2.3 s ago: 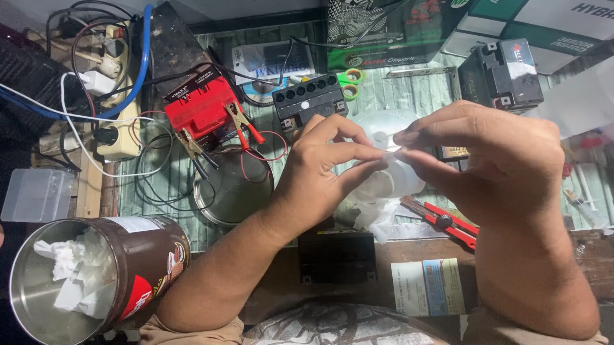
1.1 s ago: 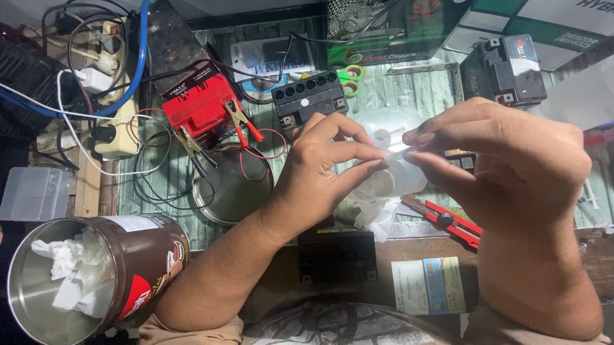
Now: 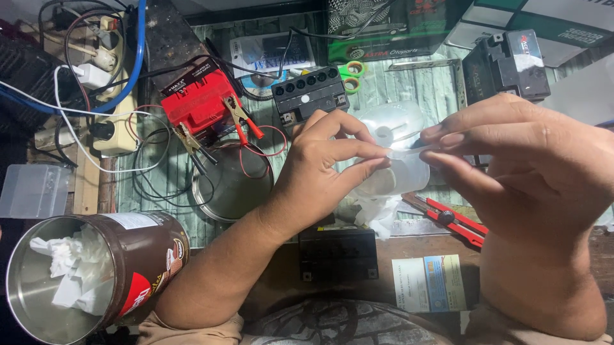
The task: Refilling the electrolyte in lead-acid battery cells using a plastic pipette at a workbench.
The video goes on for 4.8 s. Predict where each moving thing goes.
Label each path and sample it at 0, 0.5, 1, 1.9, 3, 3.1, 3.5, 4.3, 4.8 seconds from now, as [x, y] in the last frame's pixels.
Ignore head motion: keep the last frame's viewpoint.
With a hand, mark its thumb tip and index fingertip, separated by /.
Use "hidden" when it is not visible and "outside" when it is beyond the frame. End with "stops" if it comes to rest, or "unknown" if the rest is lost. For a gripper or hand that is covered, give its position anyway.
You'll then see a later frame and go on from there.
slim clear plastic syringe with white plunger: [401, 151] [402, 154] [403, 154] [417, 242] [314, 266] [313, 267] [312, 263] [311, 261] [309, 266]
left hand: [385, 162]/[386, 155] [387, 163]/[386, 156] [385, 157]/[387, 149] [375, 260]/[377, 242] [299, 276]/[307, 264] [295, 278]/[308, 266] [296, 270]/[306, 263] [303, 265]/[308, 254] [299, 270]/[307, 260]
right hand: [420, 150]/[452, 141] [426, 158]/[466, 152] [424, 158]/[451, 145] [411, 219]/[441, 221] [316, 273]/[332, 272] [314, 277]/[332, 272] [310, 272]/[327, 268] [309, 267]/[322, 265] [308, 272]/[324, 275]

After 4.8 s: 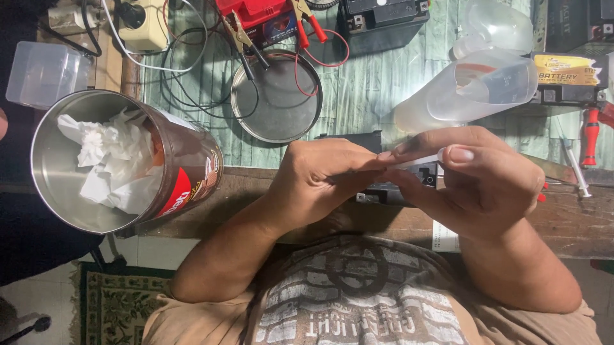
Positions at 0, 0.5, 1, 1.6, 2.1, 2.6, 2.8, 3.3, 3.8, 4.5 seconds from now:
right hand: [391, 177]/[456, 154] [392, 175]/[465, 154] [388, 175]/[453, 154] [388, 178]/[441, 159] [385, 175]/[435, 159] [393, 177]/[432, 160] [391, 175]/[430, 160] [389, 175]/[428, 160] [389, 177]/[424, 160] [389, 176]/[423, 161]

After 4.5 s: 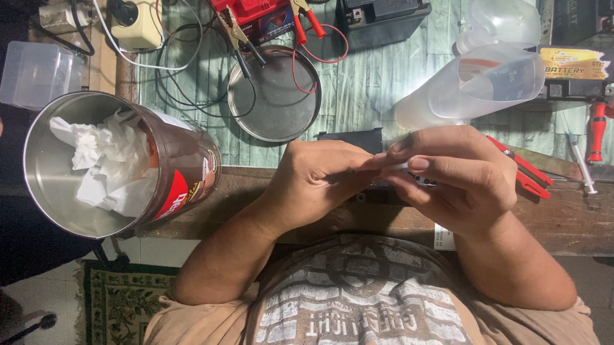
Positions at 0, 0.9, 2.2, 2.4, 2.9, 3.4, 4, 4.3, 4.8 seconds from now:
slim clear plastic syringe with white plunger: [391, 168] [390, 168] [387, 169] [387, 169] [385, 170] [414, 171] [553, 42] [547, 25] [521, 34]
left hand: [381, 176]/[389, 164] [379, 176]/[388, 163] [379, 175]/[387, 166] [379, 175]/[387, 164] [379, 178]/[384, 168] [340, 146]/[352, 133] [503, 74]/[509, 48] [538, 51]/[553, 3] [524, 49]/[530, 0]
right hand: [390, 177]/[425, 162] [394, 177]/[417, 162] [400, 179]/[406, 167] [400, 178]/[404, 168] [397, 181]/[399, 170] [428, 166]/[456, 171] outside [538, 12]/[588, 16] [525, 27]/[553, 36]

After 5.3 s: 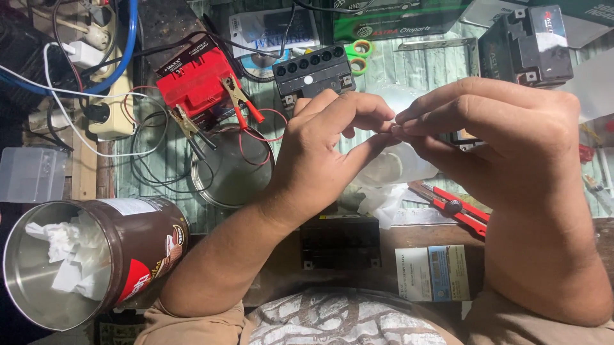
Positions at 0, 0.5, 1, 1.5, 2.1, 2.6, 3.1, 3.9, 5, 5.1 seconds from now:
slim clear plastic syringe with white plunger: [394, 126] [396, 129] [397, 128] [398, 130] [400, 131] [400, 133] [401, 135] [403, 136] [408, 138] [407, 139]
left hand: [398, 135]/[388, 122] [397, 136]/[386, 127] [398, 138]/[387, 127] [400, 140]/[387, 131] [400, 140]/[386, 133] [399, 141]/[387, 134] [399, 141]/[386, 133] [400, 144]/[388, 136] [401, 149]/[390, 140] [401, 150]/[389, 139]
right hand: [395, 126]/[412, 139] [400, 126]/[415, 138] [400, 128]/[419, 138] [400, 127]/[418, 135] [404, 126]/[423, 136] [412, 119]/[425, 133] [413, 117]/[423, 128] [410, 117]/[429, 128] [421, 123]/[445, 127] [418, 123]/[444, 127]

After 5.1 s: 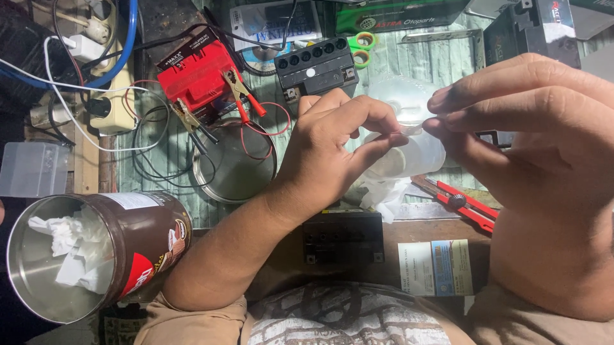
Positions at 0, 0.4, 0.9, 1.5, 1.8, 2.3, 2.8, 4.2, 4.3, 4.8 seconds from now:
slim clear plastic syringe with white plunger: [412, 131] [414, 129] [420, 128] [425, 129] [433, 132] [504, 237] [399, 251] [318, 247] stops
left hand: [406, 143]/[393, 132] [406, 143]/[395, 134] [405, 142]/[394, 134] [409, 146]/[397, 136] [412, 155]/[398, 146] [412, 273]/[414, 271] [317, 299]/[317, 282] [307, 251]/[310, 239] [310, 254]/[312, 240] [309, 247]/[311, 232]
right hand: [423, 115]/[450, 119] [428, 118]/[463, 122] [441, 115]/[482, 124] [452, 122]/[490, 103] [440, 159]/[501, 108] [519, 214]/[554, 206] [391, 243]/[403, 239] [318, 248]/[332, 269] [320, 247]/[331, 266] [317, 245]/[334, 249]

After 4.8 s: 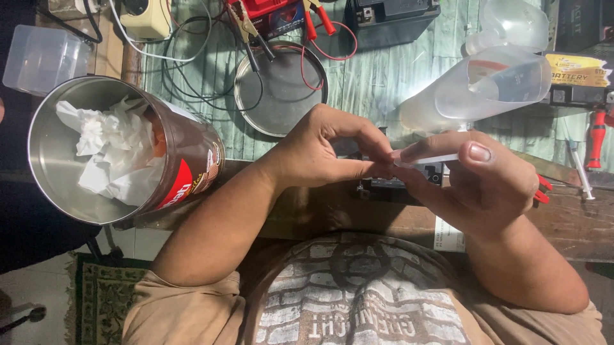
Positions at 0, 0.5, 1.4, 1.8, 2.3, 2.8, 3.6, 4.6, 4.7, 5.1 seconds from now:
slim clear plastic syringe with white plunger: [408, 163] [403, 162] [400, 165] [399, 166] [397, 166] stops
left hand: [387, 173]/[395, 155] [377, 160]/[391, 158] [365, 145]/[389, 159] stops
right hand: [397, 171]/[470, 148] [394, 163]/[464, 156] [394, 164]/[455, 158] [392, 165]/[449, 159] [395, 166]/[446, 161] [394, 168]/[443, 164] [398, 166]/[435, 164] [398, 167]/[431, 163] [398, 168]/[431, 164] [400, 168]/[426, 162]

